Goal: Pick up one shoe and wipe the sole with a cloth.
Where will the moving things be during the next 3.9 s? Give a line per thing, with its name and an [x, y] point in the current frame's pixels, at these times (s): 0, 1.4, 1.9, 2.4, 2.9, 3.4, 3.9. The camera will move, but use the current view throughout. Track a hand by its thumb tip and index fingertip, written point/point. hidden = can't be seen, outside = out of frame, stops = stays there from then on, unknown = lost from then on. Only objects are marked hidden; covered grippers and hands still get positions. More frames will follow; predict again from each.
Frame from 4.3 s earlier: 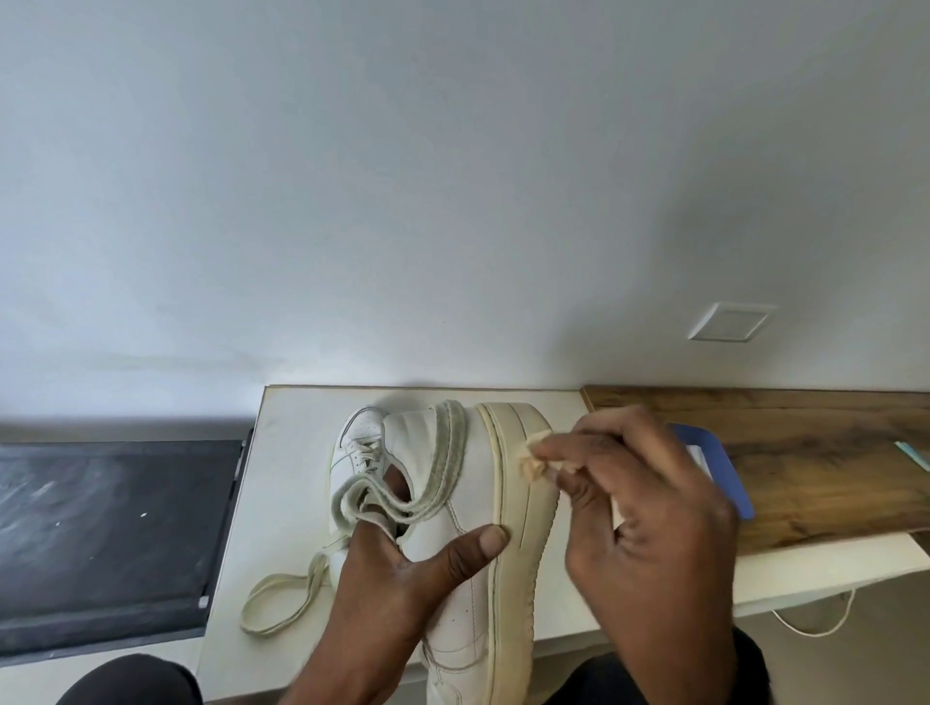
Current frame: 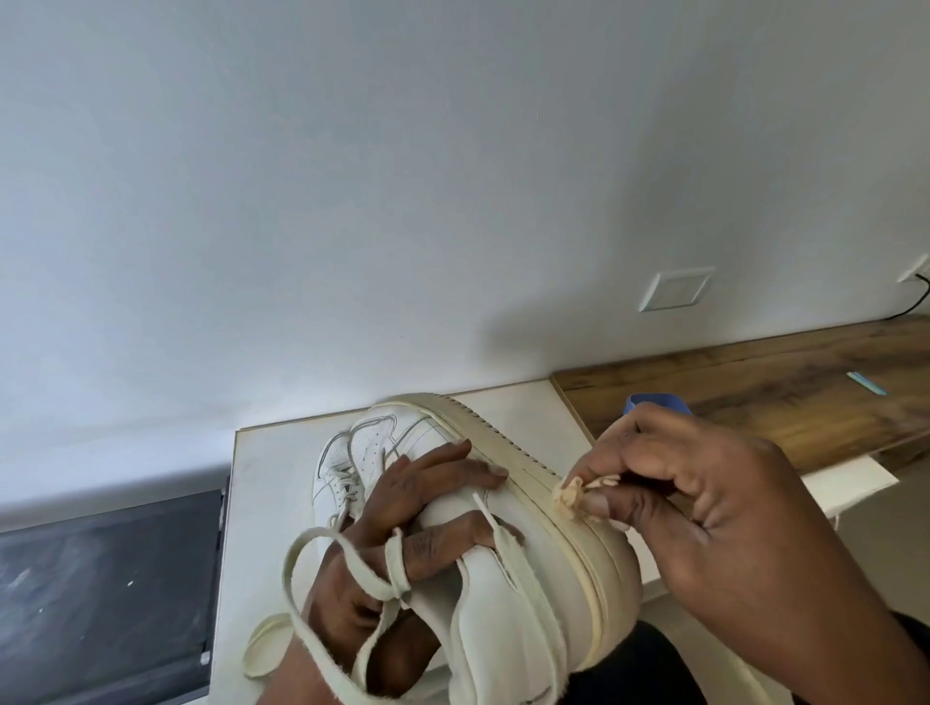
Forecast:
white sneaker: [491, 541] [455, 506] [474, 509] [485, 511] [461, 496] [459, 463] [475, 457]
small crumpled beige cloth: [575, 494] [544, 519] [503, 484] [520, 451] [590, 453] [542, 570] [515, 524]
left hand: [513, 551]/[523, 519] [572, 617]/[627, 619] [593, 624]/[649, 641] [578, 628]/[632, 620] [485, 571]/[535, 541] [474, 498]/[512, 495] [472, 467]/[509, 468]
right hand: [583, 498]/[557, 489] [550, 493]/[523, 511] [514, 453]/[488, 478] [532, 447]/[509, 451] [585, 468]/[564, 451] [533, 510]/[523, 551] [525, 495]/[505, 501]

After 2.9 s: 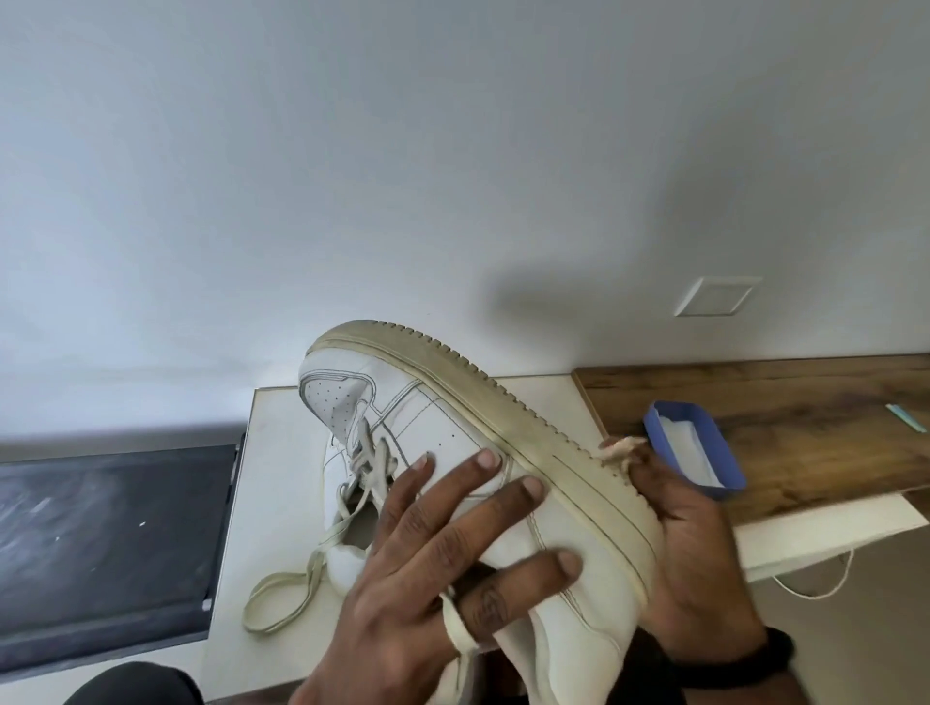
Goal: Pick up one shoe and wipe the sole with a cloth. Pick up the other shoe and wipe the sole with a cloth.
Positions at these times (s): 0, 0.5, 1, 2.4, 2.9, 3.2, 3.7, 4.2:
white sneaker: [480, 480] [475, 447] [488, 444] stops
white sneaker: [344, 509] [344, 509] [344, 509] [356, 485] [323, 504] [326, 462] outside outside
small crumpled beige cloth: [619, 452] [549, 565] [522, 516] [469, 483] [412, 548] [447, 549] outside outside
left hand: [505, 559]/[561, 536] [487, 484]/[526, 486] [485, 453]/[522, 459] [375, 531]/[335, 485] [322, 581]/[323, 515] [343, 548]/[338, 468] outside/[282, 657] outside
right hand: [615, 467]/[589, 448] [546, 504]/[531, 543] [536, 488]/[514, 492] [466, 490]/[457, 462] [415, 557]/[407, 536] [464, 576]/[452, 531] outside outside

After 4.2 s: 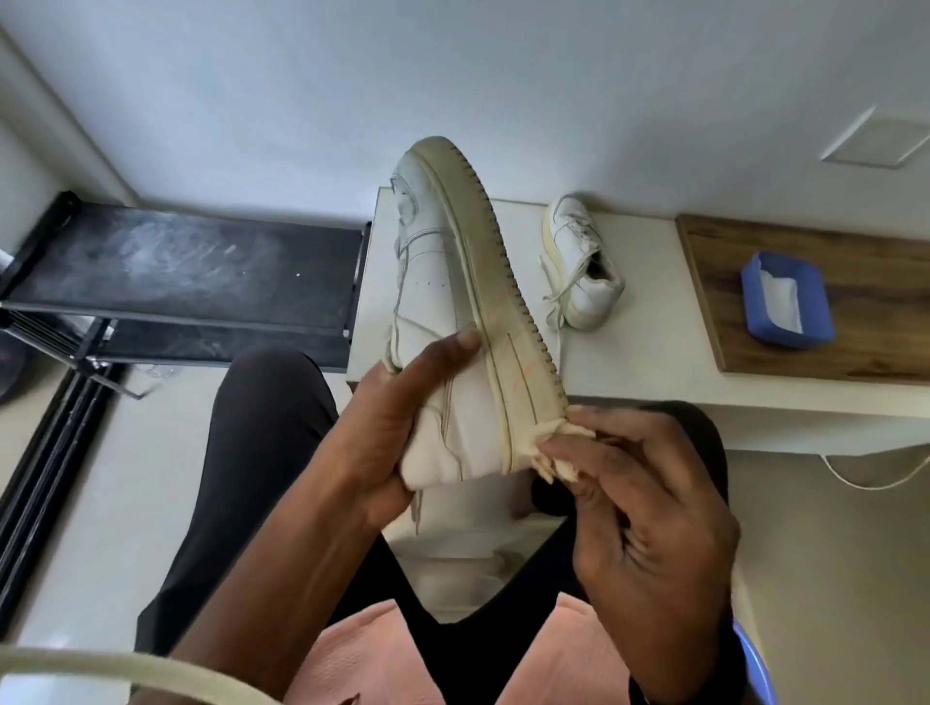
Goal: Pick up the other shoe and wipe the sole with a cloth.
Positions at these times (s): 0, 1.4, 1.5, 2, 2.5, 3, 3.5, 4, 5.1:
white sneaker: [465, 320] [440, 316] [438, 308] [442, 311] [442, 311] [439, 313] [440, 320] [442, 319] [450, 332]
small crumpled beige cloth: [559, 449] [510, 390] [506, 391] [503, 388] [486, 399] [465, 417] [476, 393] [492, 368] [482, 352]
left hand: [483, 342]/[504, 352] [448, 345]/[450, 332] [447, 344]/[448, 329] [452, 356]/[448, 341] [453, 358]/[452, 344] [452, 352]/[452, 344] [450, 359]/[452, 351] [450, 359]/[455, 352] [453, 363]/[459, 358]
right hand: [575, 449]/[554, 433] [527, 388]/[511, 371] [521, 387]/[508, 371] [515, 393]/[504, 376] [505, 393]/[490, 382] [495, 406]/[470, 399] [496, 389]/[477, 379] [503, 365]/[491, 356] [499, 352]/[478, 341]

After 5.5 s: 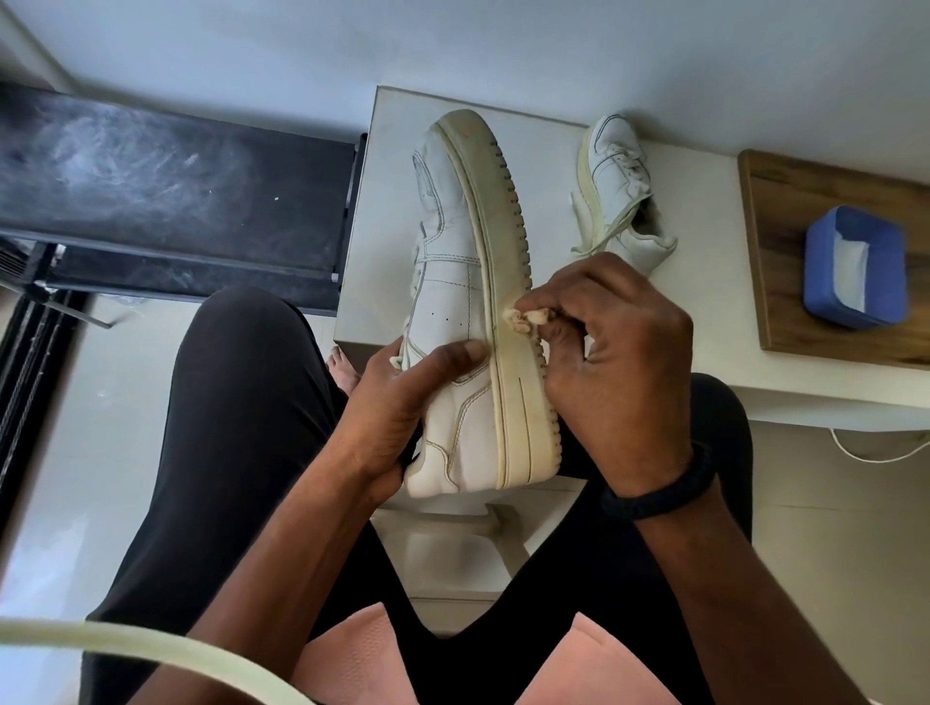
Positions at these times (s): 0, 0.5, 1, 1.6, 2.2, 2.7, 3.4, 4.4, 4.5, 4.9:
white sneaker: [475, 313] [463, 364] [464, 371] [466, 380] [468, 376] [469, 367] [465, 372] [450, 386] [455, 387] [468, 365]
small crumpled beige cloth: [527, 320] [500, 374] [501, 371] [492, 368] [494, 353] [520, 317] [513, 315] [480, 359] [492, 341] [507, 304]
left hand: [471, 356]/[478, 341] [452, 324]/[484, 331] [465, 334]/[481, 342] [461, 340]/[486, 351] [470, 345]/[481, 344] [482, 353]/[479, 342] [500, 381]/[476, 334] [513, 370]/[457, 302] [515, 368]/[465, 304] [543, 348]/[482, 282]
right hand: [546, 316]/[530, 302] [521, 357]/[502, 355] [526, 360]/[501, 356] [521, 353]/[500, 349] [522, 336]/[491, 328] [533, 318]/[515, 300] [536, 319]/[513, 302] [510, 340]/[484, 340] [521, 325]/[491, 323] [536, 287]/[512, 283]

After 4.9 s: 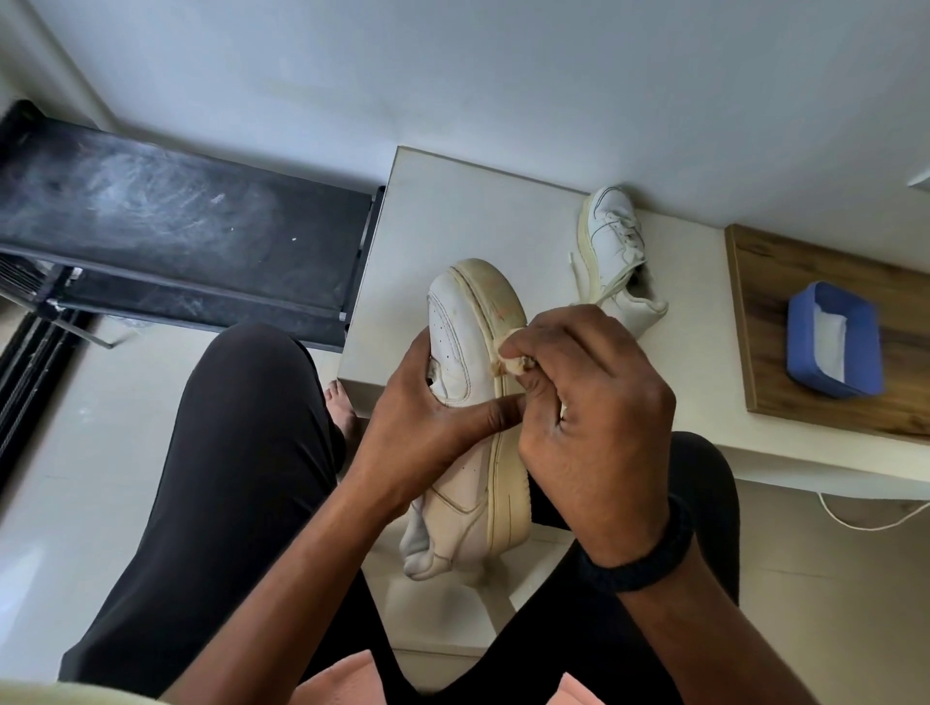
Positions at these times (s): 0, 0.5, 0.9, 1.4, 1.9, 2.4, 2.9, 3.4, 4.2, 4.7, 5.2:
white sneaker: [471, 416] [509, 393] [511, 379] [512, 371] [515, 377] [514, 375] [507, 382] [506, 400] [489, 375] [490, 368] [486, 364]
small crumpled beige cloth: [511, 363] [569, 325] [591, 314] [593, 324] [589, 345] [603, 338] [599, 347] [632, 364] [626, 394] [637, 395] [603, 421]
left hand: [543, 406]/[487, 338] [572, 401]/[529, 318] [568, 418]/[524, 305] [568, 423]/[524, 307] [554, 440]/[514, 315] [546, 434]/[490, 299] [548, 436]/[498, 310] [568, 446]/[535, 329] [507, 404]/[527, 329] [513, 389]/[545, 339] [505, 385]/[535, 336]
right hand: [539, 350]/[517, 344] [590, 323]/[573, 312] [604, 315]/[596, 296] [603, 322]/[598, 306] [598, 347]/[593, 332] [611, 338]/[605, 324] [603, 350]/[596, 336] [628, 369]/[617, 356] [622, 393]/[611, 387] [637, 393]/[621, 388] [611, 415]/[588, 408]

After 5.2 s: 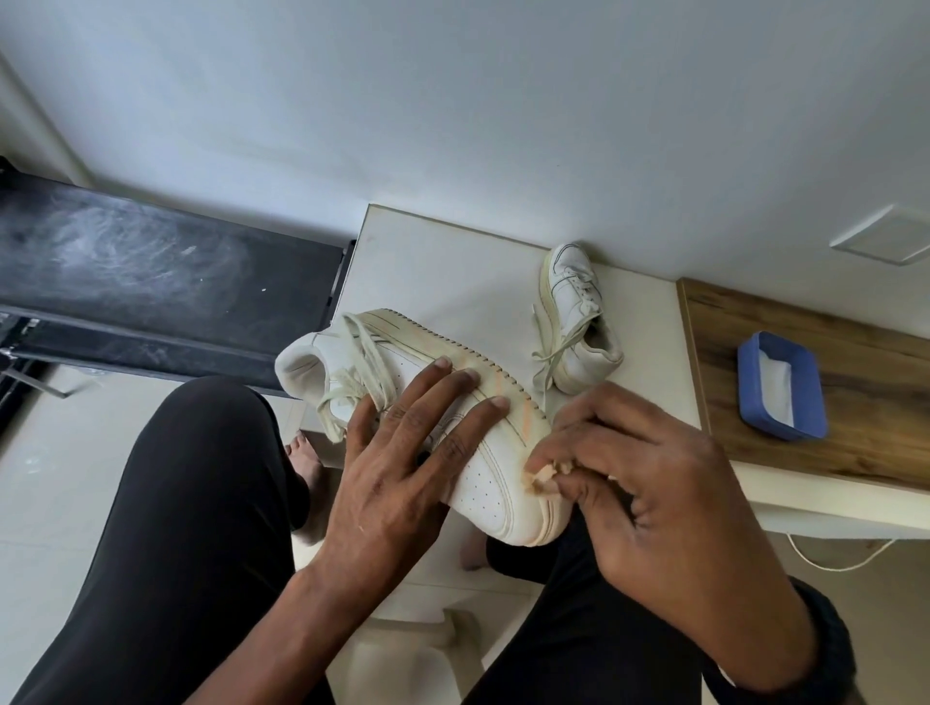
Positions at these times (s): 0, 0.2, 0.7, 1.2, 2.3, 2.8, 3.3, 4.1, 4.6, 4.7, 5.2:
white sneaker: [439, 419] [441, 420] [443, 416] [498, 440] [427, 434] [406, 431] [411, 438] [412, 445] [419, 448] stops
small crumpled beige cloth: [545, 477] [566, 436] [578, 515] hidden [564, 482] [456, 564] [460, 535] [476, 491] [483, 473] [473, 480] [473, 456]
left hand: [459, 439]/[484, 392] [455, 439]/[481, 388] [464, 438]/[479, 390] [497, 473]/[552, 445] [433, 374]/[423, 370] [399, 351]/[381, 354] [404, 359]/[378, 358] [400, 365]/[390, 361] [408, 368]/[388, 356] [404, 371]/[388, 359] [410, 375]/[400, 359]
right hand: [553, 471]/[531, 464] [563, 443]/[554, 431] [545, 430]/[511, 492] [548, 414]/[494, 438] [573, 476]/[546, 439] [468, 569]/[472, 555] [467, 539]/[464, 513] [474, 502]/[486, 484] [484, 477]/[490, 469] [473, 485]/[479, 473] [475, 459]/[481, 453]

